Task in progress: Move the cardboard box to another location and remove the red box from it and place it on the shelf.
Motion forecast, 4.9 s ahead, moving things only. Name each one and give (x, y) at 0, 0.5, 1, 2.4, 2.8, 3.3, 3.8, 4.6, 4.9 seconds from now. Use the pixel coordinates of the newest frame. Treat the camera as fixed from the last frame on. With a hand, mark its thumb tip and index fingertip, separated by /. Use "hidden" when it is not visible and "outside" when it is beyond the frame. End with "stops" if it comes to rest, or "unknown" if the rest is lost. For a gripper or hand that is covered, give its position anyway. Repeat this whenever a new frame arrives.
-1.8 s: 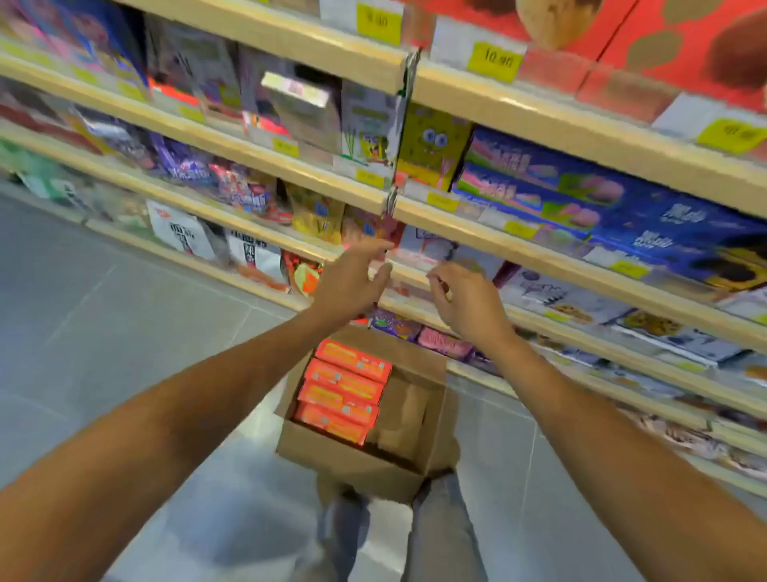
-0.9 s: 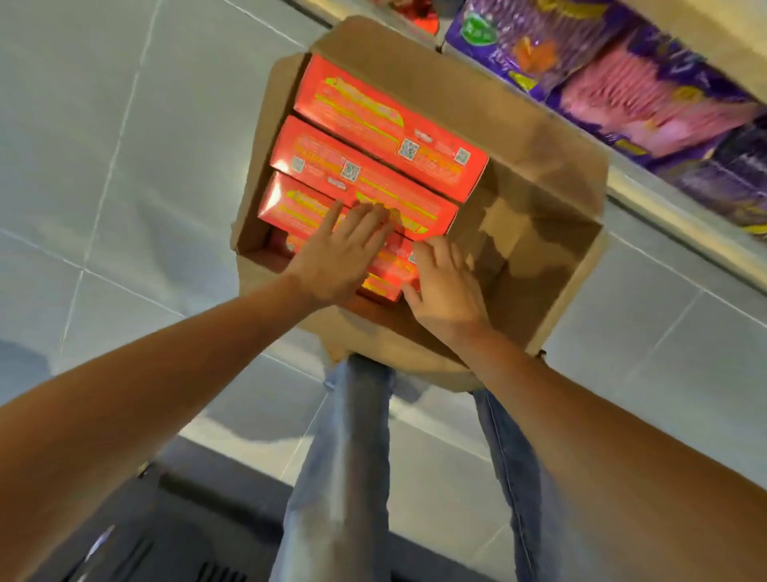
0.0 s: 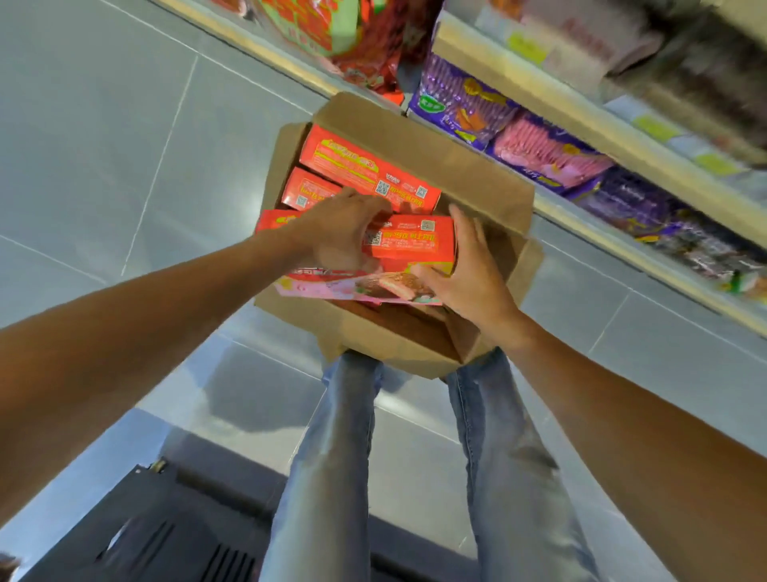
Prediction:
left hand: (380, 271)/(390, 211) (712, 140)/(665, 74) unknown
right hand: (410, 268)/(442, 207) outside unknown

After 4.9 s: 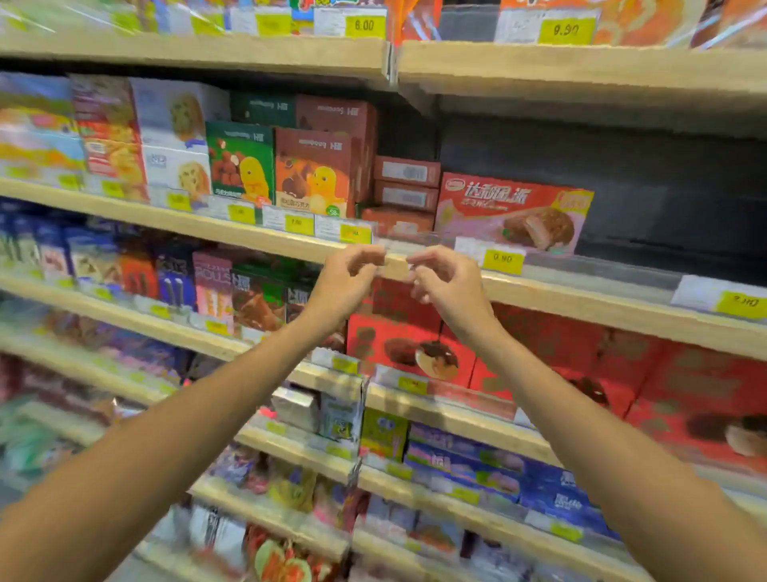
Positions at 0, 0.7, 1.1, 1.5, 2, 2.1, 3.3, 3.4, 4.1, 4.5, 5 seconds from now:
red and pink choco pie box: outside outside outside outside outside outside outside (311, 570) (351, 337) (382, 196) (434, 193)
left hand: (369, 270)/(385, 261) outside outside outside outside outside (306, 570)/(299, 577) (314, 534)/(308, 544) (372, 313)/(358, 307) (406, 221)/(377, 150) (409, 238)/(408, 161)
right hand: (420, 276)/(408, 269) outside outside outside outside outside (355, 548)/(355, 559) (359, 510)/(362, 530) (415, 277)/(427, 304) (556, 129)/(471, 174) (522, 194)/(509, 206)

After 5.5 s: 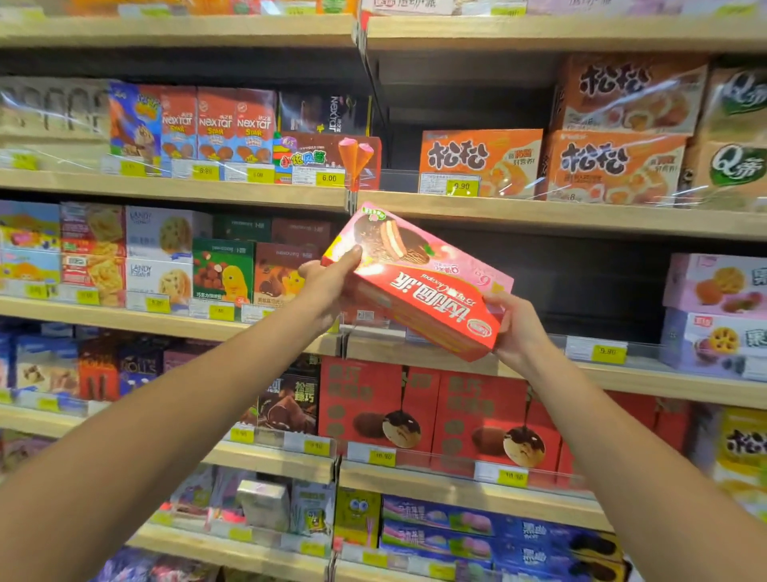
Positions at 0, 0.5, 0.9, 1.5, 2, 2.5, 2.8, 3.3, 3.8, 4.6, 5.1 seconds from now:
red and pink choco pie box: (419, 281) (370, 390) (394, 324) (473, 275) (459, 310) (447, 306) (446, 304) (453, 304) stops
left hand: (368, 244)/(343, 264) (408, 304)/(393, 292) (376, 278)/(349, 261) (409, 270)/(411, 260) (404, 303)/(396, 298) (390, 298)/(384, 302) (389, 301)/(383, 303) (395, 305)/(394, 309) (326, 520)/(331, 498) outside outside
right hand: (475, 298)/(467, 291) (399, 307)/(399, 297) (438, 279)/(442, 282) (534, 269)/(523, 275) (511, 305)/(510, 303) (494, 310)/(500, 313) (495, 316)/(499, 311) (477, 305)/(477, 311) (366, 522)/(359, 500) outside outside

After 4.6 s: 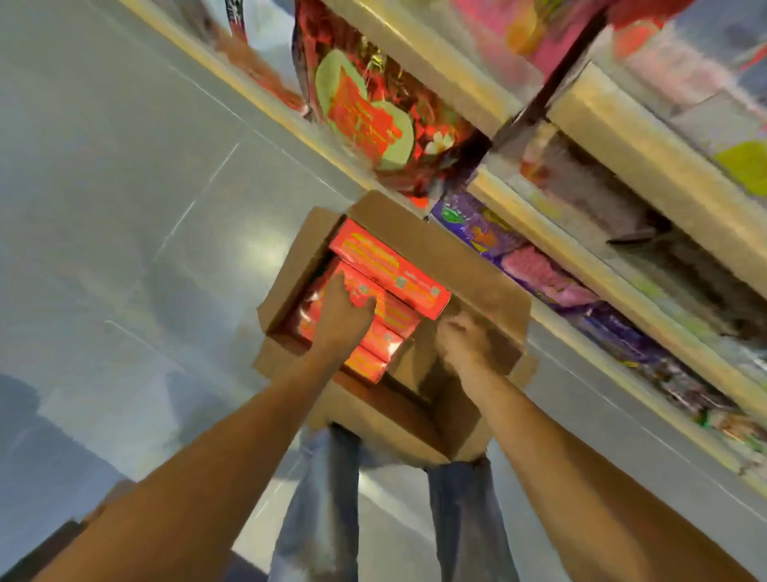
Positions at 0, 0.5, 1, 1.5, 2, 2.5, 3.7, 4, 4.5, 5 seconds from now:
red and green choco pie box: (389, 268) (393, 268) (390, 338) (418, 373) hidden hidden hidden hidden hidden hidden
left hand: (377, 293)/(349, 273) (348, 251)/(340, 233) (353, 304)/(336, 312) (326, 330)/(324, 330) unknown
right hand: (447, 333)/(441, 335) (433, 306)/(432, 301) (453, 344)/(463, 371) (486, 367)/(483, 375) unknown

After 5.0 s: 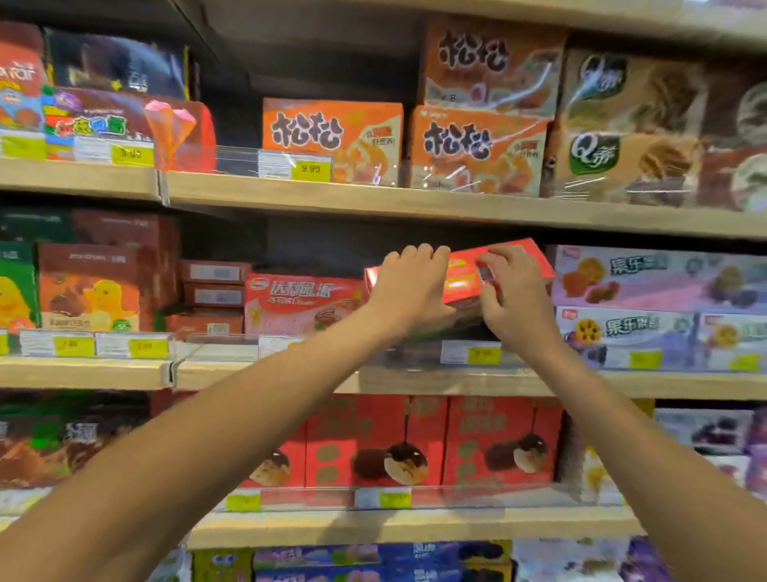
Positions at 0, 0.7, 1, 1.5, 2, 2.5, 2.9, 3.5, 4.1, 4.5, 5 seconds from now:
red and green choco pie box: (461, 282) (481, 314) (471, 319) (452, 310) (442, 301) (444, 299) (444, 311) stops
left hand: (461, 299)/(441, 254) (486, 306)/(474, 273) (465, 307)/(455, 288) (421, 302)/(435, 267) (419, 309)/(426, 272) (433, 292)/(433, 269) (369, 331)/(365, 321) outside outside outside outside
right hand: (482, 284)/(481, 267) (474, 304)/(473, 266) (472, 312)/(467, 277) (451, 299)/(451, 275) (444, 299)/(446, 272) (435, 296)/(436, 283) (393, 330)/(389, 319) outside outside outside outside

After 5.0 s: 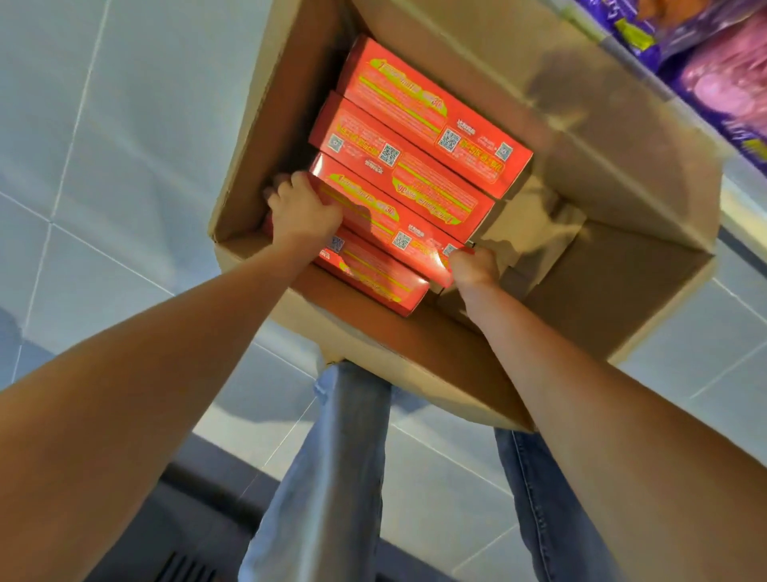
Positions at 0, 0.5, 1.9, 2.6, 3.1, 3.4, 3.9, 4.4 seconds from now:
red and pink choco pie box: (383, 222) (427, 270) hidden hidden hidden hidden hidden hidden
left hand: (332, 202)/(304, 177) (360, 182)/(330, 204) unknown
right hand: (454, 256)/(462, 255) (493, 281)/(493, 301) unknown

